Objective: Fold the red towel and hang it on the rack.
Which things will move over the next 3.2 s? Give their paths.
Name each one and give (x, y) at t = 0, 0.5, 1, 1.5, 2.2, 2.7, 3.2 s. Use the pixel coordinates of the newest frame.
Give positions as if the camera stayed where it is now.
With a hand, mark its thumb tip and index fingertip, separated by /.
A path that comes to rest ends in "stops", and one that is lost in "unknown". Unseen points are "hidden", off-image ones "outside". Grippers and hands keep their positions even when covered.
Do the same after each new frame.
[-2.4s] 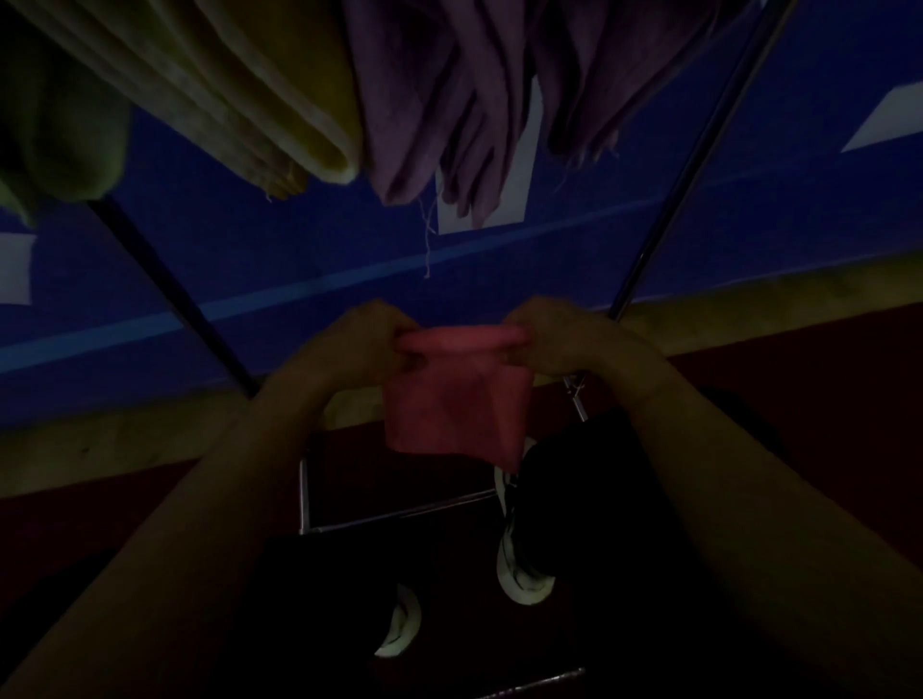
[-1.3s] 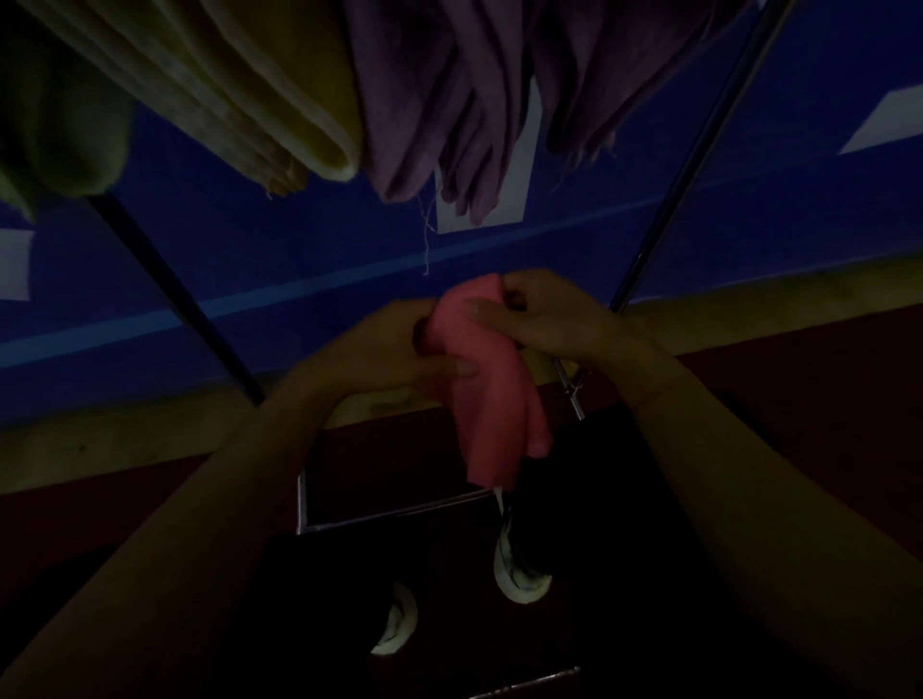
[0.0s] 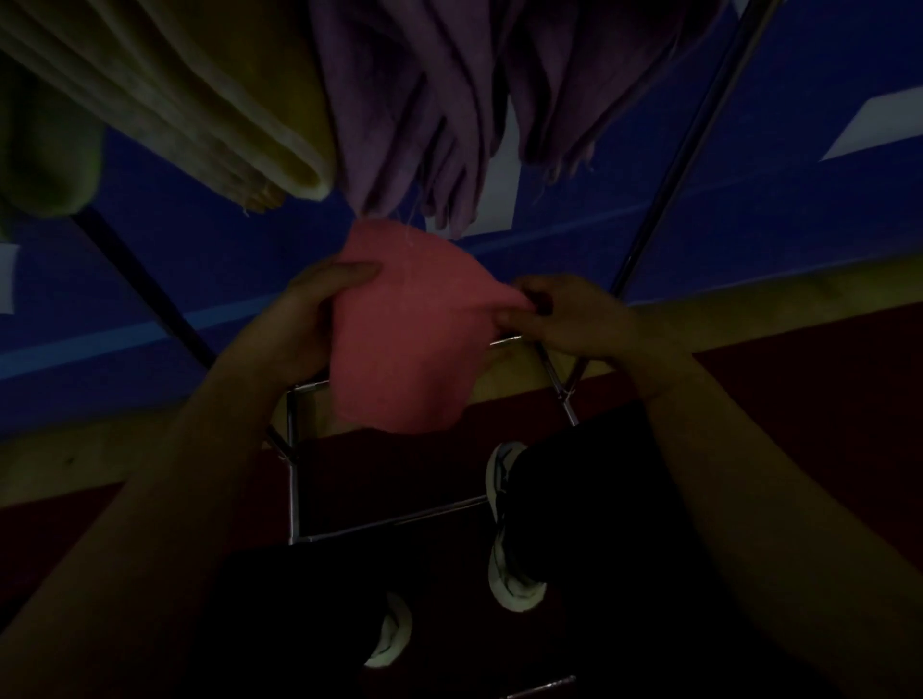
red towel: (412, 329) (470, 347) (476, 373) (458, 353) (461, 370) (468, 363) (491, 333)
left hand: (380, 270)/(410, 263) (422, 318)/(456, 295) (453, 308)/(473, 311) (430, 286)/(455, 281) (470, 327)/(464, 294) (472, 360)/(472, 310) (439, 328)/(417, 304)
right hand: (494, 314)/(493, 304) (502, 241)/(488, 246) (472, 269)/(466, 272) (488, 256)/(477, 272) (472, 278)/(458, 279) (478, 280)/(478, 269) (540, 244)/(535, 243)

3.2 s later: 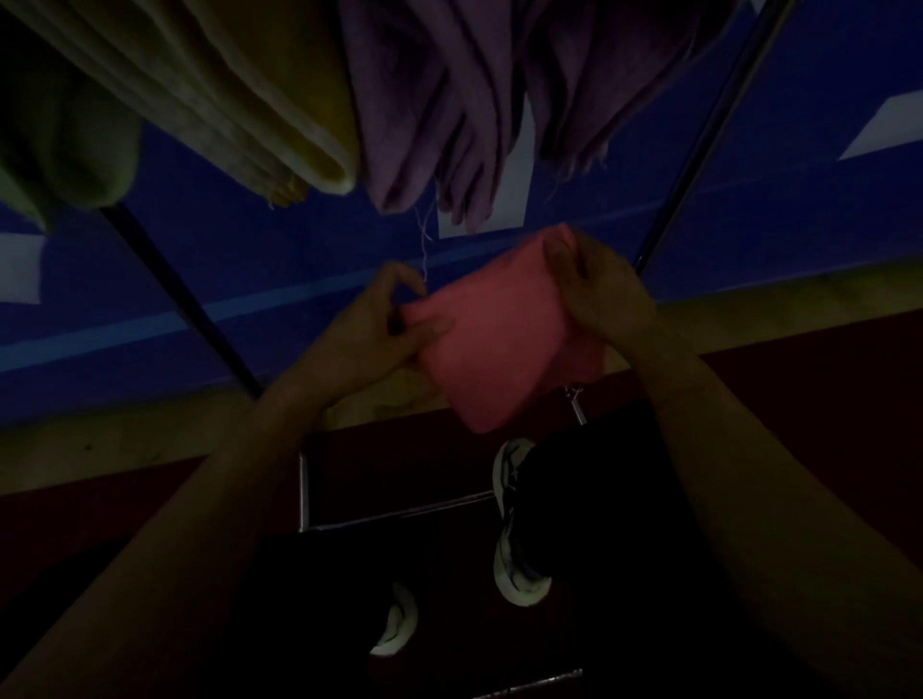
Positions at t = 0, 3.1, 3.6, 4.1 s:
red towel: (502, 329) hidden hidden outside

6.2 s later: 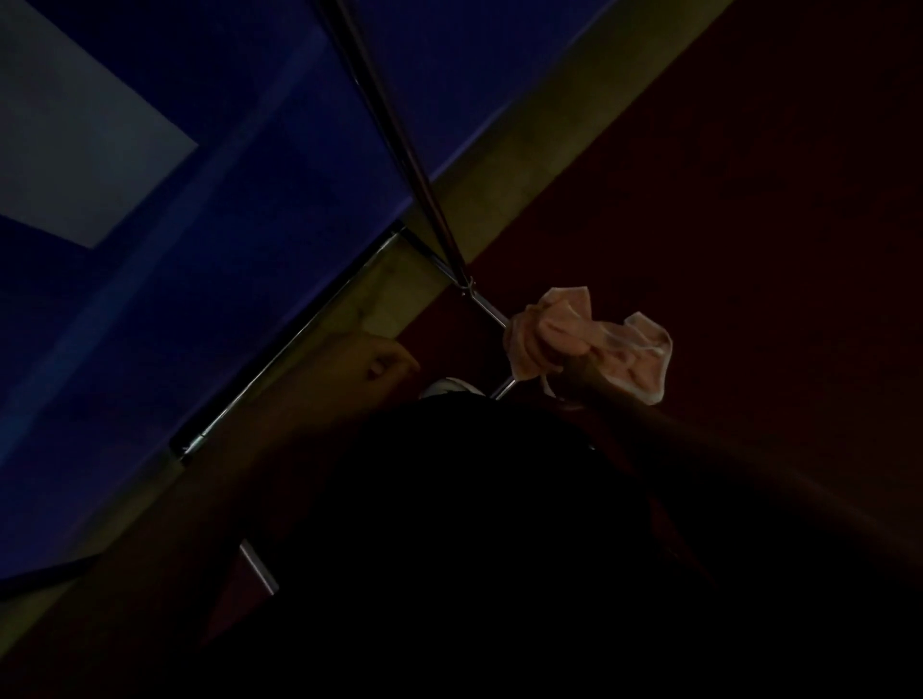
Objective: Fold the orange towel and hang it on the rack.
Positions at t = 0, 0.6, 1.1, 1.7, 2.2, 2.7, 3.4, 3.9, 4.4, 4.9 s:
orange patterned towel: (572, 382) (520, 362) outside outside outside outside outside (71, 566) outside outside
left hand: (408, 364)/(424, 364) (342, 361)/(353, 336) (144, 520)/(174, 479) outside outside outside outside outside outside outside

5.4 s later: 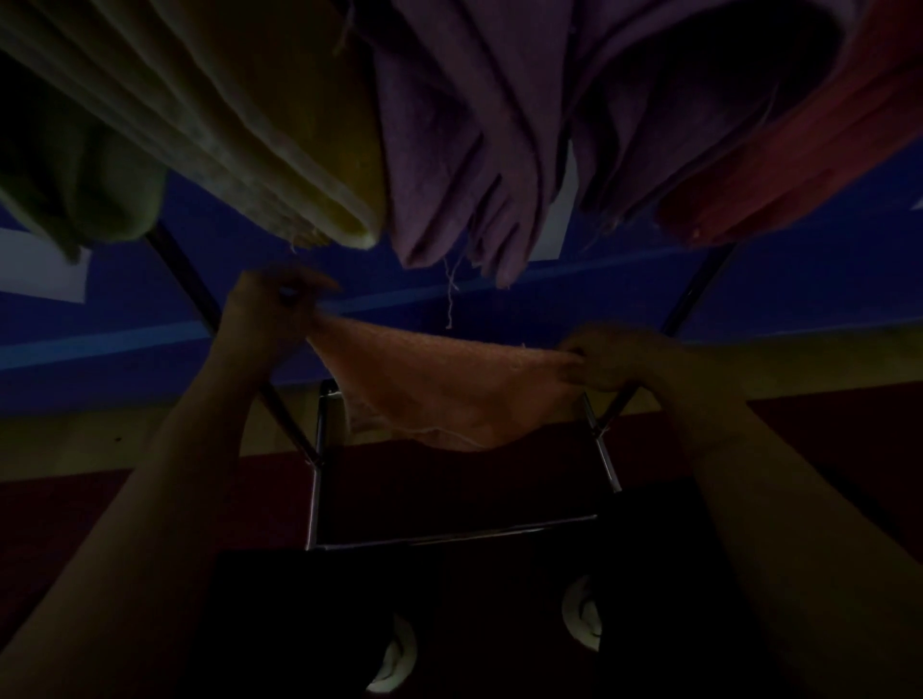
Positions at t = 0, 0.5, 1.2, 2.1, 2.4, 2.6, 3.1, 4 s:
orange patterned towel: (450, 386) (461, 409) (467, 422) (430, 369) (484, 422) (516, 485) (422, 392) (486, 410)
left hand: (308, 293)/(331, 286) (342, 336)/(351, 342) (476, 340)/(460, 354) (378, 263)/(385, 261) (465, 378)/(446, 285) (505, 442)/(511, 337) (437, 317)/(448, 333) (470, 324)/(476, 357)
right hand: (553, 372)/(553, 366) (538, 338)/(537, 336) (470, 333)/(477, 312) (480, 375)/(487, 385) (465, 351)/(455, 362) (459, 387)/(452, 387) (496, 401)/(514, 411) (484, 317)/(473, 341)

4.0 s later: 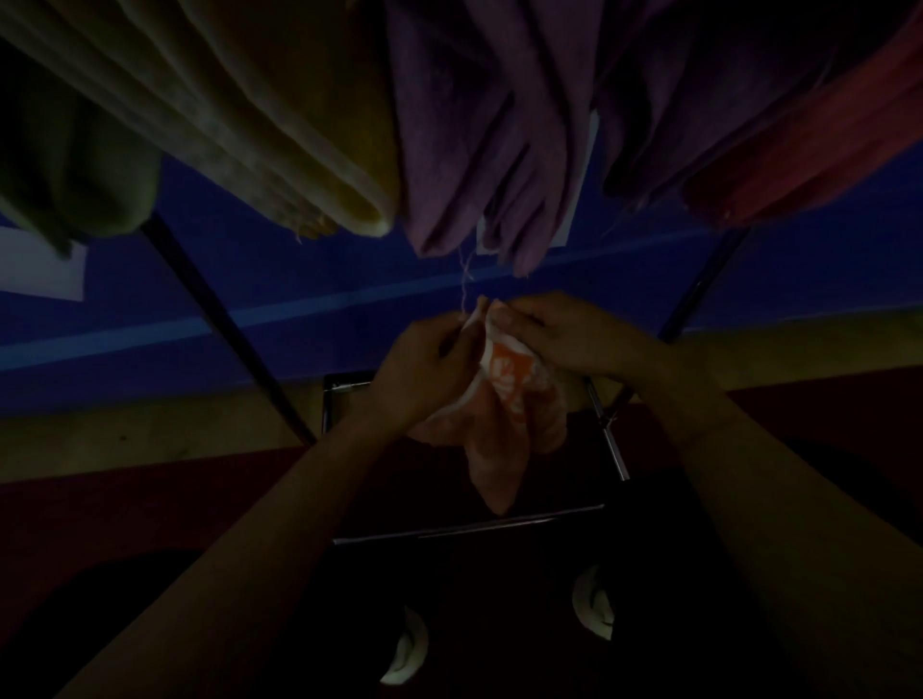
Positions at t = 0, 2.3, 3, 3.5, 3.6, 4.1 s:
orange patterned towel: (498, 404) (510, 404) (466, 439) (452, 381) (447, 377) (500, 411)
left hand: (480, 315)/(486, 349) (485, 379)/(487, 339) (435, 291)/(432, 322) (346, 260)/(354, 289) (343, 260)/(350, 290) (452, 320)/(456, 326)
right hand: (494, 308)/(483, 332) (507, 284)/(515, 295) (486, 403)/(508, 402) (518, 427)/(524, 403) (530, 430)/(530, 394) (503, 319)/(506, 345)

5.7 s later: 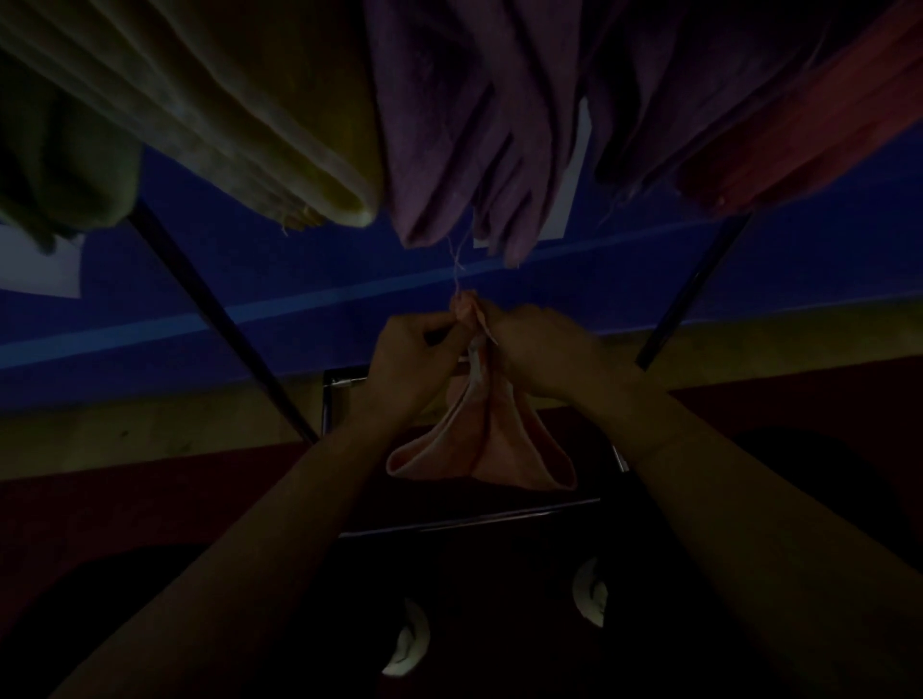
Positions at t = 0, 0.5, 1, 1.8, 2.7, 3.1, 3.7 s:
orange patterned towel: (483, 418) (488, 421) (478, 414) (497, 355) (480, 406) (449, 414) (466, 396)
left hand: (471, 314)/(482, 330) (478, 316)/(477, 353) (471, 336)/(467, 350) (459, 317)/(458, 335) (486, 335)/(474, 332) (463, 338)/(464, 336) (429, 324)/(447, 304)
right hand: (477, 341)/(473, 284) (478, 373)/(473, 319) (486, 374)/(471, 338) (526, 256)/(513, 280) (477, 353)/(479, 350) (490, 335)/(492, 286) (506, 368)/(526, 373)

